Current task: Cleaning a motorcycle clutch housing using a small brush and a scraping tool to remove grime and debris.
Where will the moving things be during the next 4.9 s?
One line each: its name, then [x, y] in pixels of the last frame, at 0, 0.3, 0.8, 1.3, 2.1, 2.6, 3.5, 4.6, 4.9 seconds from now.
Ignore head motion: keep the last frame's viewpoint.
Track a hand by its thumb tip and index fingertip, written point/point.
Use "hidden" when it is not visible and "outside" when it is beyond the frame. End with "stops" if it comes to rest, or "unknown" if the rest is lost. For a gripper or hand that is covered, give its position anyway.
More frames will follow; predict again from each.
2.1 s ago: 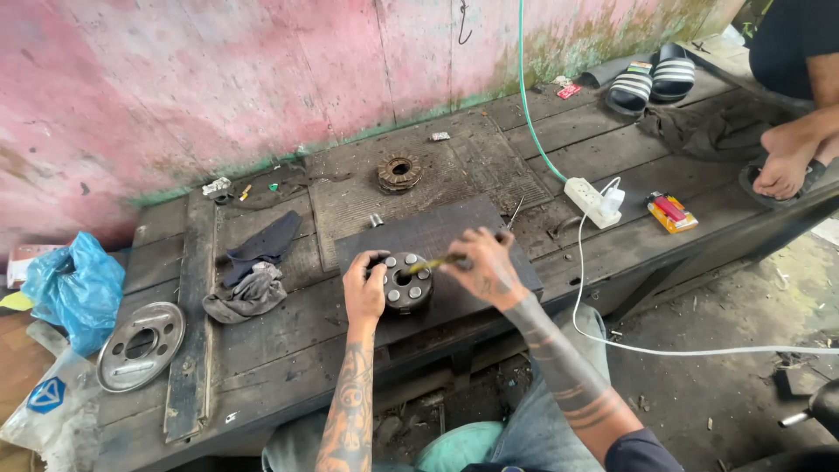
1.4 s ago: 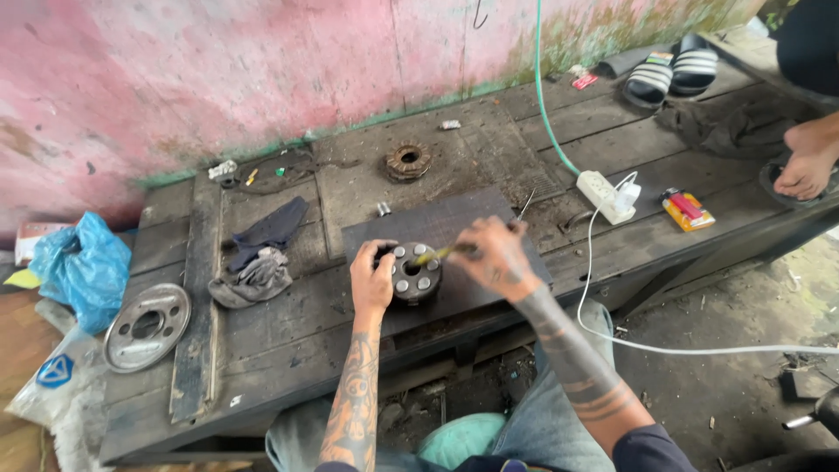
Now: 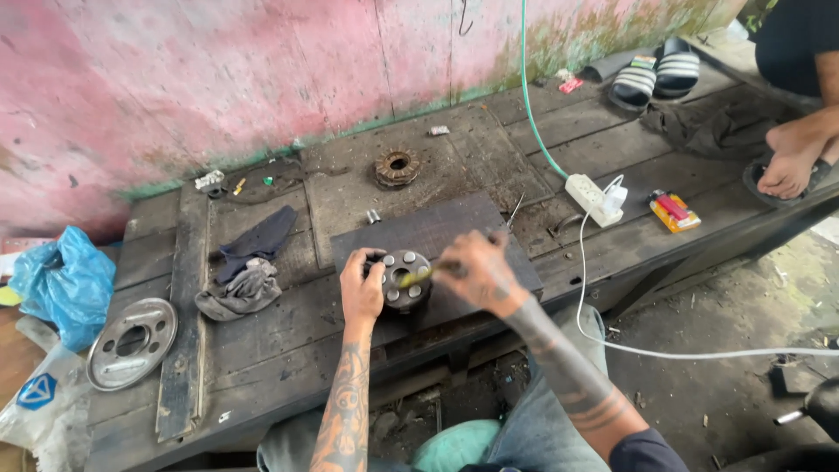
small yellow wire brush: [438, 270] [443, 254] [438, 259] [431, 272] [424, 244] [430, 238] [424, 255] [422, 274] [425, 272]
left hand: [380, 263]/[386, 254] [381, 264]/[385, 255] [381, 264]/[387, 255] [382, 264]/[389, 254] [359, 259]/[395, 247] [354, 258]/[394, 250] [344, 259]/[386, 256] [348, 254]/[382, 263] [352, 255]/[388, 252]
right hand: [436, 278]/[445, 272] [444, 262]/[454, 256] [443, 267]/[448, 260] [433, 280]/[440, 273] [425, 253]/[433, 247] [438, 247]/[445, 240] [423, 262]/[433, 257] [426, 279]/[434, 273] [428, 280]/[435, 272]

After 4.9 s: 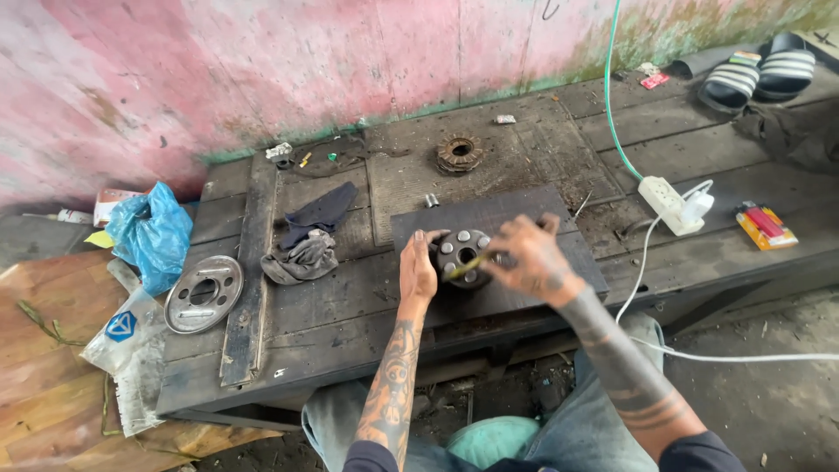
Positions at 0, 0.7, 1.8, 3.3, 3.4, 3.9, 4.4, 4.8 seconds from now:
small yellow wire brush: [484, 260] [484, 253] [542, 224] [489, 231] [492, 222] stops
left hand: [415, 234]/[449, 235] [412, 232]/[440, 247] [454, 243]/[453, 234] [451, 238]/[458, 227] stops
right hand: [486, 267]/[494, 260] [486, 258]/[495, 252] [541, 230]/[548, 226] [478, 231]/[496, 222] [482, 221]/[504, 212] [486, 222]/[505, 213] [488, 220]/[508, 217] [482, 221]/[502, 220]

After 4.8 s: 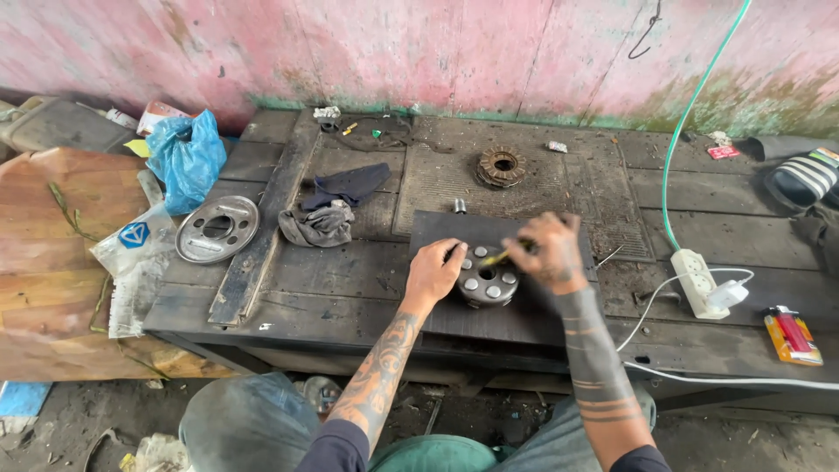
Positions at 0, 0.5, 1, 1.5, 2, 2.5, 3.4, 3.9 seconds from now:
small round clutch hub with six studs: [486, 275] [490, 275] [482, 276] [492, 270] [491, 266] [498, 262] [418, 179] [408, 181]
small yellow wire brush: [516, 249] [512, 251] [490, 269] [518, 255] [537, 266] [560, 273] [555, 275] [567, 283]
left hand: [467, 245]/[464, 243] [466, 247]/[467, 244] [466, 246]/[462, 246] [467, 249]/[469, 252] [465, 249]/[474, 237] [507, 301]/[500, 235] [424, 204]/[406, 164] [261, 235]/[222, 216]
right hand: [504, 243]/[524, 248] [497, 247]/[520, 249] [475, 265]/[501, 265] [504, 248]/[532, 254] [529, 260]/[551, 269] [561, 268]/[573, 286] [549, 269]/[559, 290] [558, 273]/[570, 302]

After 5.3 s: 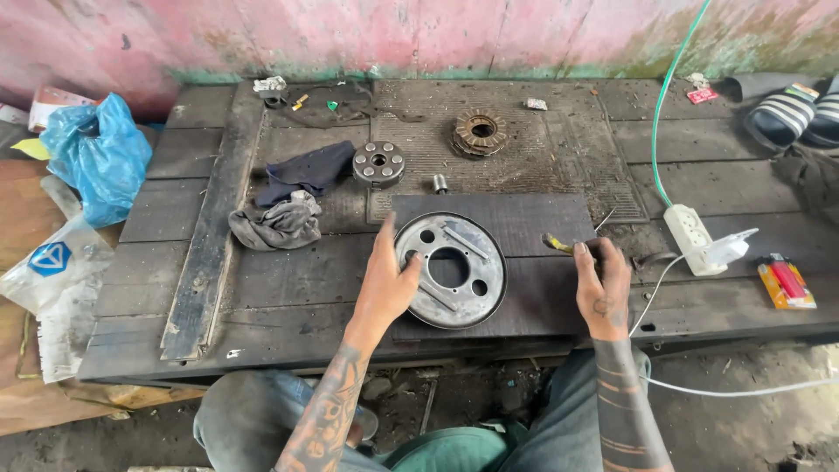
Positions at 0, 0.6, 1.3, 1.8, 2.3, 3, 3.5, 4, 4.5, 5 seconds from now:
small yellow wire brush: [583, 250] [559, 264] [517, 243] [490, 252] [471, 261] [486, 243] [481, 252] [484, 246] [479, 245] [463, 265]
large round metal housing plate with holes: [448, 269] [452, 283] [460, 291] [463, 290] [466, 291] stops
left hand: [417, 256]/[391, 211] [439, 336]/[413, 253] [454, 352]/[425, 271] [453, 348]/[409, 256] [453, 342]/[412, 253] [448, 334]/[415, 254] [448, 335]/[416, 253] [444, 333]/[412, 252] stops
right hand: [585, 241]/[577, 255] [546, 258]/[565, 264] [500, 242]/[526, 241] [460, 247]/[490, 246] [447, 263]/[474, 252] [465, 245]/[490, 239] [464, 255]/[491, 240] [470, 249]/[493, 240] [450, 253]/[471, 232] [440, 268]/[467, 250]

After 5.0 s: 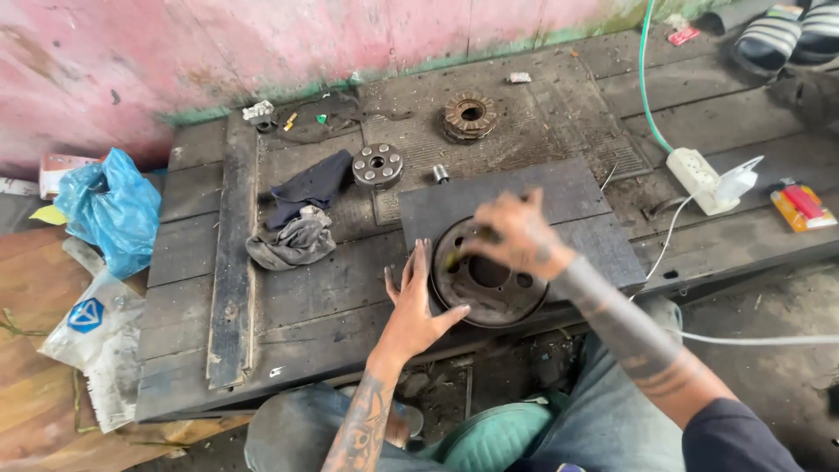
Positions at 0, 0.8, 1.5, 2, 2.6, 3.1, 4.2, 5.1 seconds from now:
small yellow wire brush: [477, 245] [538, 281] [549, 206] stops
thin metal scraping pick: [607, 178] [607, 178] [619, 159] [625, 148] [548, 246] [541, 235] [520, 223] [483, 220]
left hand: [468, 309]/[421, 241] [449, 279]/[453, 251] [446, 278]/[449, 254] [456, 286]/[447, 254] [506, 314]/[459, 233] stops
right hand: [455, 253]/[477, 231] [530, 281]/[547, 271] [595, 155]/[607, 154] [613, 159]/[622, 157] [559, 256]/[553, 241] [557, 246]/[550, 235] [530, 218]/[516, 215] [513, 209]/[490, 211]

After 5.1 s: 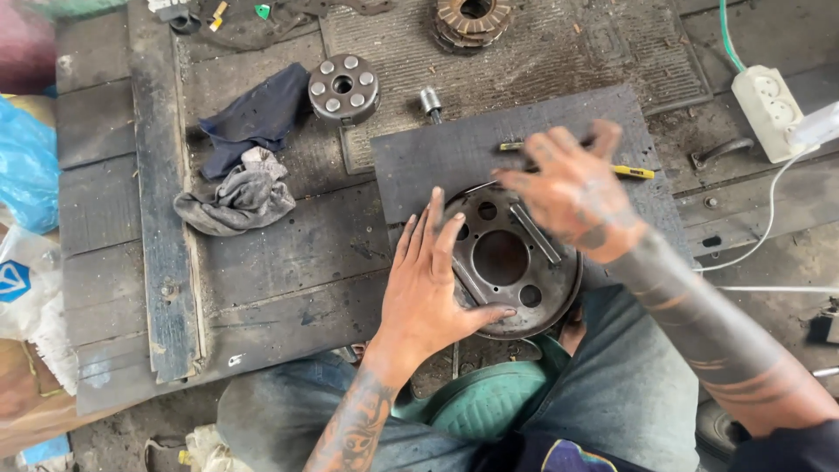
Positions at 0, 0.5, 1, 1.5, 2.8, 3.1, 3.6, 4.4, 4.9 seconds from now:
large round metal housing plate with holes: [501, 258] [500, 263] [496, 256] [494, 259] [496, 263] [502, 261] [501, 262] [498, 276] [499, 271]
thin metal scraping pick: [488, 185] [489, 188] [506, 178] [490, 174] [457, 201] [488, 180] [475, 190] [480, 199] [457, 205]
left hand: [514, 313]/[462, 216] [511, 317]/[453, 210] [528, 314]/[482, 258] [512, 315]/[475, 258] [496, 321]/[477, 256] [475, 306]/[464, 255] [475, 306]/[466, 254] [524, 355]/[463, 276] [503, 348]/[465, 269]
right hand: [530, 171]/[498, 173] [493, 194]/[493, 179] [520, 180]/[534, 177] [494, 171]/[508, 167] [461, 199]/[476, 192] [500, 175]/[510, 168] [485, 189]/[495, 184] [482, 197]/[502, 196] [463, 203]/[477, 199]

